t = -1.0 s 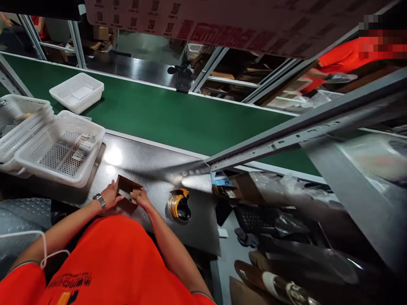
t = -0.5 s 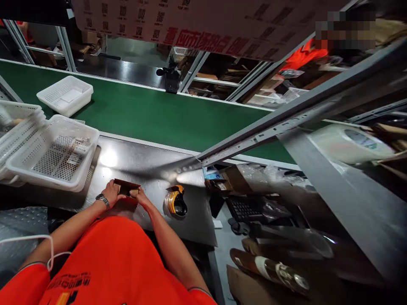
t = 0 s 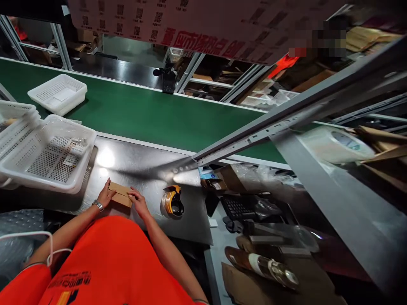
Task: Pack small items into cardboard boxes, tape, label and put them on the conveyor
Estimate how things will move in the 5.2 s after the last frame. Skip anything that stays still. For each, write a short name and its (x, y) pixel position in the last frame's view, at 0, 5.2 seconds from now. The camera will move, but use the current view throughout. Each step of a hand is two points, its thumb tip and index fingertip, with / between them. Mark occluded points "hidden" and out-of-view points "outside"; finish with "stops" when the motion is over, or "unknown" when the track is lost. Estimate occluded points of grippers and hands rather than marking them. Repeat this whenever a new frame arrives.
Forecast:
small cardboard box: (121, 195) (109, 188)
left hand: (117, 189)/(112, 179) (71, 182)/(80, 181)
right hand: (127, 193)/(127, 194) (79, 136)/(82, 138)

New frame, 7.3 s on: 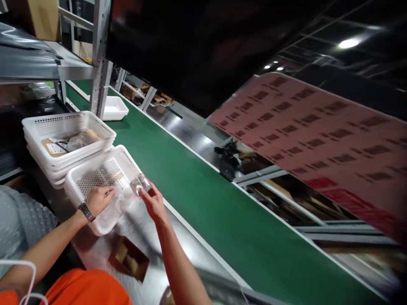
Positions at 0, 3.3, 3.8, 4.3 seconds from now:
piece of bubble wrap: (113, 206) (133, 263) (123, 259) (123, 256)
left hand: (115, 191)/(113, 197) (126, 266)/(125, 261) (122, 250)/(128, 236) (118, 261)/(117, 249)
right hand: (138, 188)/(139, 178) (135, 267)/(138, 278) (124, 266)/(125, 258) (122, 269)/(123, 260)

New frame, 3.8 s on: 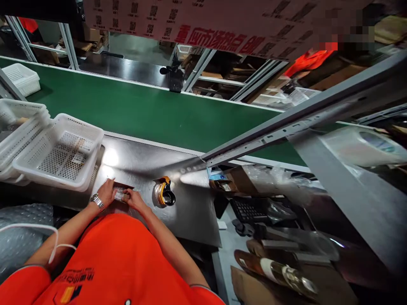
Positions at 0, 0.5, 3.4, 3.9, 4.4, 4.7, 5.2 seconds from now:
small cardboard box: (121, 193) (122, 194) (125, 199) (127, 199) (127, 197) (141, 207) (113, 196)
yellow tape dispenser: (163, 192) (163, 192) (140, 206) (142, 206) (155, 216) (164, 214) (130, 204)
left hand: (115, 191)/(116, 181) (117, 200)/(114, 194) (114, 189)/(111, 187) (122, 190)/(116, 198) (133, 212)/(142, 195) (142, 218)/(154, 194) (105, 205)/(111, 187)
right hand: (123, 199)/(122, 195) (123, 201)/(121, 197) (140, 213)/(137, 205) (142, 215)/(139, 206) (156, 224)/(151, 215) (166, 225)/(160, 213) (138, 213)/(132, 205)

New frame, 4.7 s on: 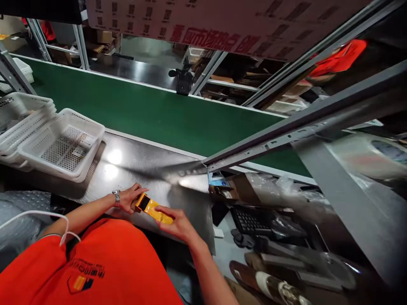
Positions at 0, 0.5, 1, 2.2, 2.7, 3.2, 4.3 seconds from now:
small cardboard box: (132, 202) (107, 189) (112, 195) (117, 188) (122, 196) (141, 180) hidden
yellow tape dispenser: (151, 208) (122, 196) hidden (165, 188) stops
white shipping label: (79, 151) (79, 151) (79, 151) hidden hidden (123, 173) (138, 178)
left hand: (133, 214)/(148, 192) (99, 198)/(107, 181) (106, 202)/(114, 183) unknown
right hand: (154, 221)/(150, 210) (128, 206)/(124, 199) unknown

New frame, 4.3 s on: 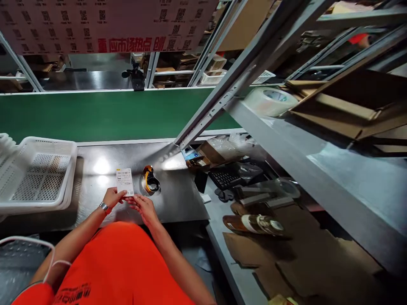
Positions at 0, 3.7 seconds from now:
white shipping label: (125, 181) (127, 190)
left hand: (131, 190)/(127, 193) (114, 189)/(114, 182)

